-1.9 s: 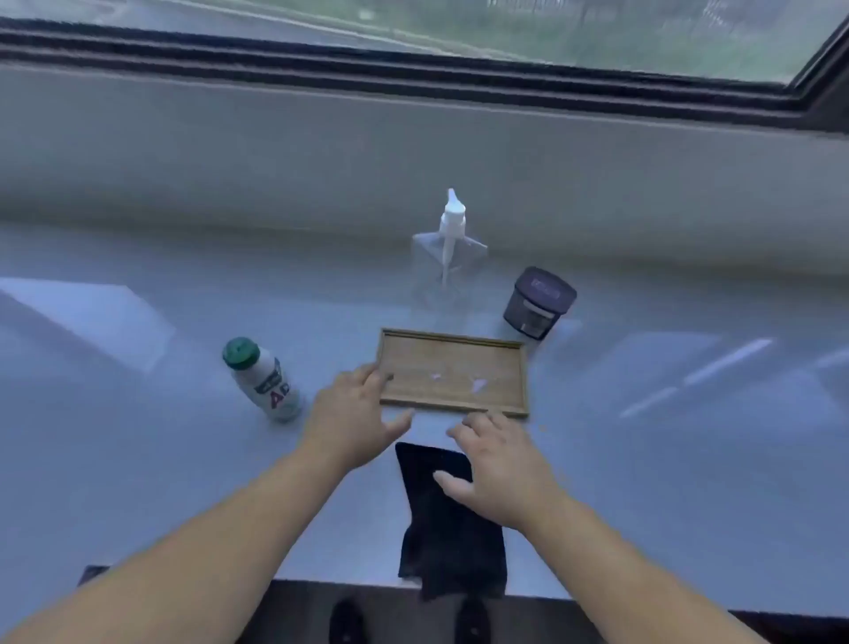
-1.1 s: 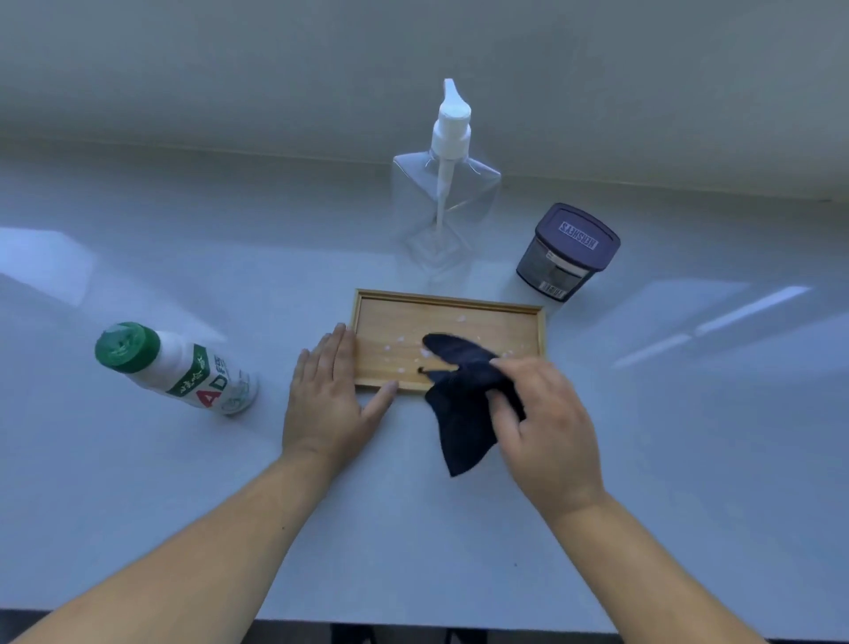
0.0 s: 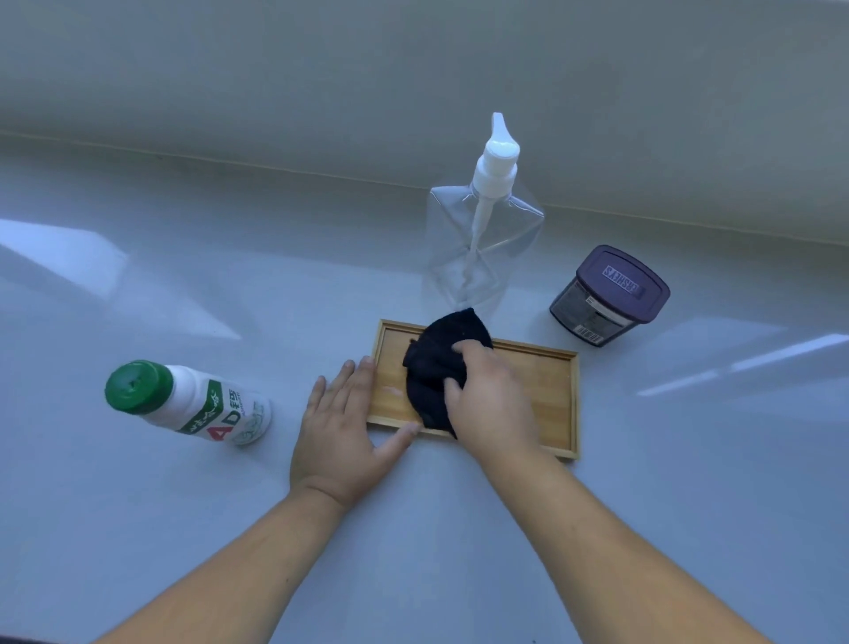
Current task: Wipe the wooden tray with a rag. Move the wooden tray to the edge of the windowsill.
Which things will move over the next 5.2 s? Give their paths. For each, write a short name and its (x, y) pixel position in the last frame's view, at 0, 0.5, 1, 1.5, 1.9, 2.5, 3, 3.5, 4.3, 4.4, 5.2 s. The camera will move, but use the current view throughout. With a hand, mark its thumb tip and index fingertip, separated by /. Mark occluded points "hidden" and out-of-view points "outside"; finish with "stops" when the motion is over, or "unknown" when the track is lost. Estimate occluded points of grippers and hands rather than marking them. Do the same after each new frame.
wooden tray: (475, 388) (475, 388) (475, 388) (475, 388) (475, 388) (475, 388) (475, 388) (475, 388) (475, 388) (475, 388) (492, 397)
black rag: (443, 364) (409, 390) (481, 379) (416, 396) (513, 407) (429, 364) (476, 389) (449, 464) (387, 504) (394, 518) (493, 530)
left hand: (412, 419)/(367, 359) (402, 426)/(363, 363) (418, 423)/(363, 357) (408, 426)/(366, 362) (411, 417)/(366, 362) (408, 415)/(368, 363) (410, 416)/(367, 363) (405, 414)/(369, 363) (373, 406)/(364, 374) (373, 409)/(364, 377) (403, 398)/(390, 379)
right hand: (454, 375)/(454, 348) (425, 403)/(417, 387) (496, 369)/(499, 358) (439, 408)/(425, 390) (536, 414)/(532, 400) (452, 368)/(445, 355) (508, 412)/(490, 390) (483, 482)/(466, 456) (416, 499)/(405, 471) (429, 513)/(413, 481) (614, 421)/(605, 394)

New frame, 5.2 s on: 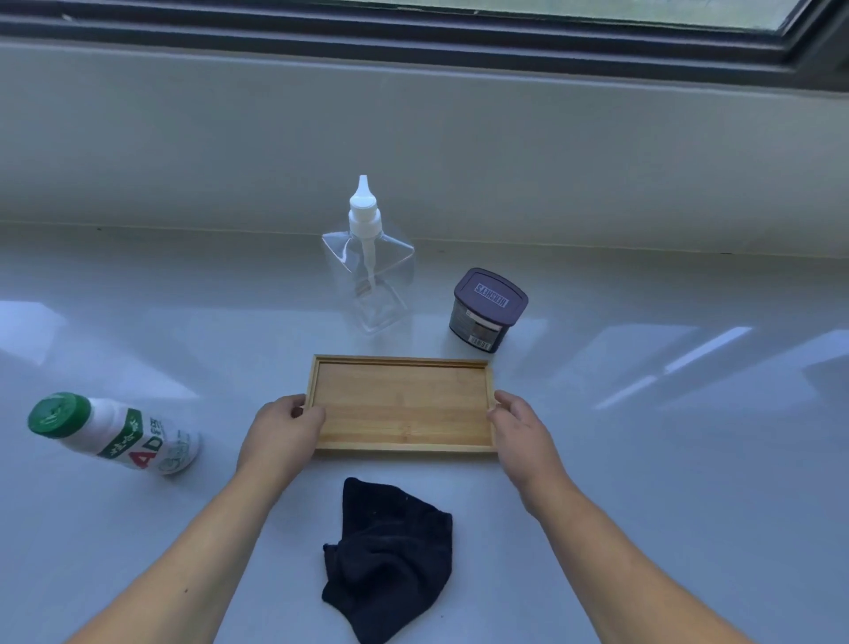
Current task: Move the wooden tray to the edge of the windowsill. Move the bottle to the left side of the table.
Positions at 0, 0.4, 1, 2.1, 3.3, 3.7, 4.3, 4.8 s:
wooden tray: (402, 405) (535, 428) (646, 361) (604, 278) stops
white bottle with green cap: (119, 434) (119, 434) (119, 434) (119, 434) (119, 434) (119, 434) (119, 434) (36, 446)
left hand: (314, 411)/(309, 399) (448, 439)/(445, 424) (589, 371)/(584, 373) (572, 274)/(543, 277) (614, 285)/(582, 271) (519, 360)/(503, 354) (120, 444)/(52, 433) (43, 449)/(4, 460)
right hand: (496, 410)/(494, 390) (660, 432)/(634, 422) (791, 339)/(742, 350) (714, 240)/(685, 264) (668, 293)/(674, 272) (540, 399)/(540, 381) (162, 422)/(177, 419) (109, 413)/(118, 431)

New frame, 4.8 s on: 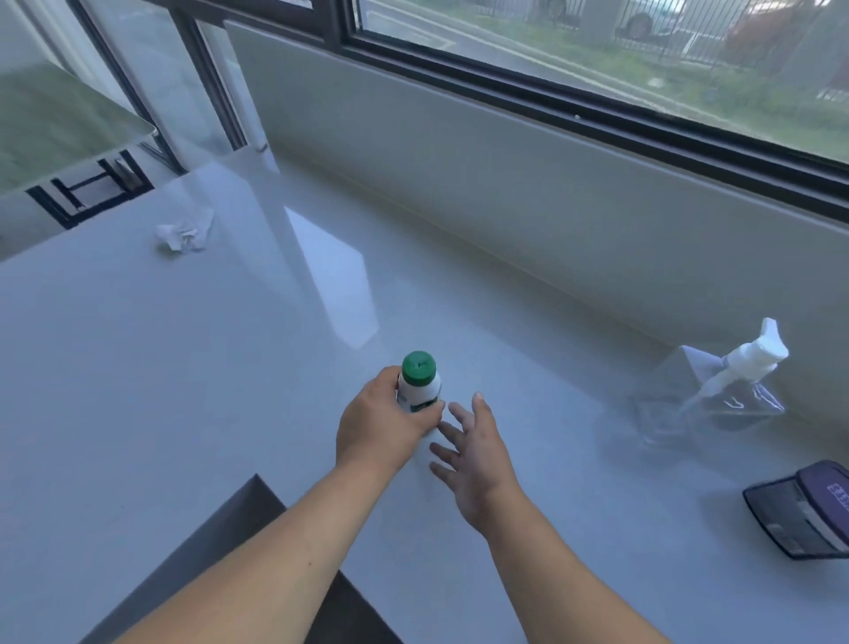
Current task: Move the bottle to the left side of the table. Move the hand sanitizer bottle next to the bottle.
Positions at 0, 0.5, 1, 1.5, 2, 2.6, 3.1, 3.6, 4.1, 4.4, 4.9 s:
white bottle with green cap: (419, 389) (117, 406) outside outside outside stops
clear hand sanitizer pump bottle: (710, 393) (710, 393) (710, 393) (710, 393) (710, 393) (710, 393) (710, 393) (675, 374) (334, 322) (46, 368) outside
left hand: (441, 401)/(415, 392) (119, 413)/(92, 417) outside outside outside (422, 436)/(421, 402) (746, 431)/(701, 337) (696, 398)/(661, 316) (341, 347)/(289, 285) (39, 388)/outside outside
right hand: (473, 398)/(449, 405) (175, 391)/(180, 406) outside outside outside (535, 474)/(536, 457) (734, 468)/(738, 454) (679, 428)/(670, 403) (372, 364)/(364, 364) (117, 398)/(117, 400) outside

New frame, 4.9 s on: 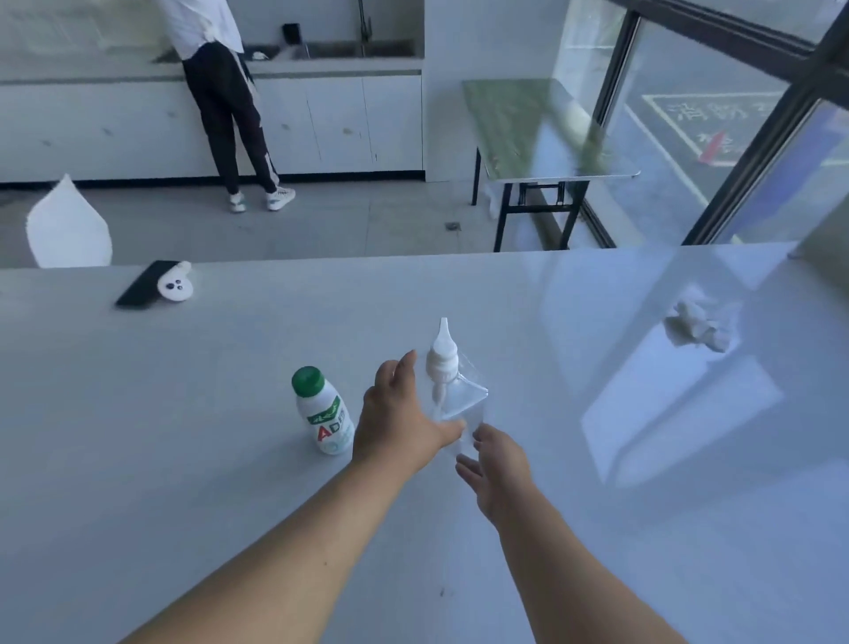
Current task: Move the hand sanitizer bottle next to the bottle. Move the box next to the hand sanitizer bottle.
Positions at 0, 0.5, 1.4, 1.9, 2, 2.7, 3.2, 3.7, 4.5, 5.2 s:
clear hand sanitizer pump bottle: (452, 393) (444, 397) hidden hidden hidden hidden hidden (411, 402) stops
small box with purple lid: hidden hidden hidden hidden hidden hidden outside (641, 464) (535, 424) (576, 447)
left hand: (461, 419)/(407, 349) (449, 422)/(399, 351) outside unknown
right hand: (475, 437)/(473, 434) (460, 446)/(458, 451) outside unknown

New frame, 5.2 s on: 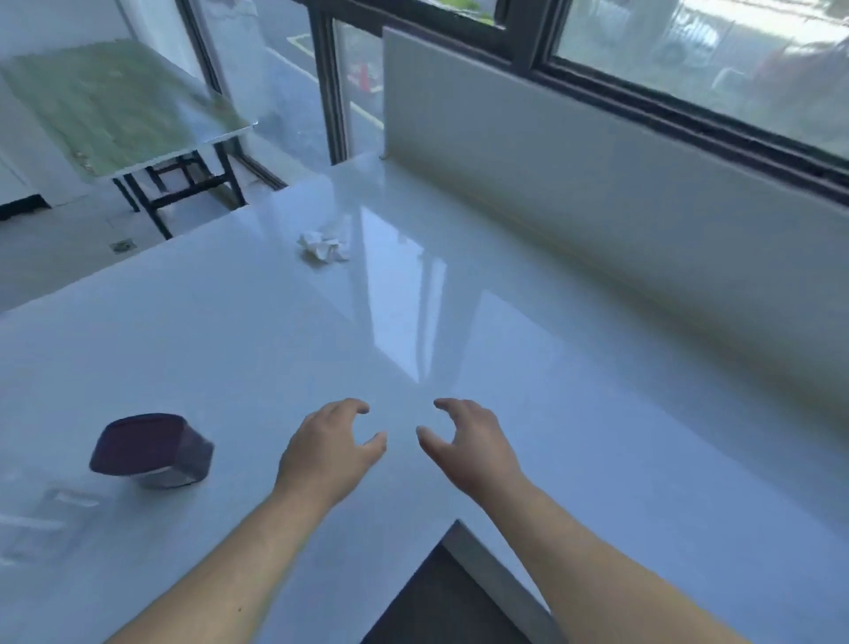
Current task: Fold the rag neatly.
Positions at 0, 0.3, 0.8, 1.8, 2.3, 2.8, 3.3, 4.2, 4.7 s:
black rag: outside outside outside outside (810, 601) outside outside outside outside
left hand: (381, 432)/(364, 406) (620, 526)/(599, 483) outside outside (834, 619)/(820, 570) outside outside outside outside
right hand: (422, 425)/(437, 399) (696, 546)/(704, 509) outside outside outside outside outside outside outside

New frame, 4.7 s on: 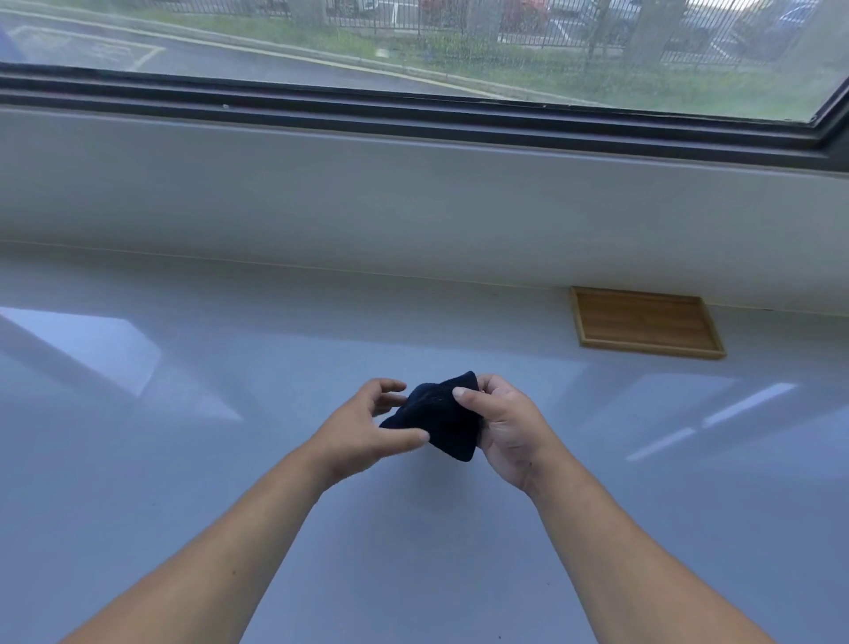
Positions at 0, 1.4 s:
black rag: (438, 416) (438, 441)
right hand: (454, 395)/(457, 388) (471, 431)/(476, 402)

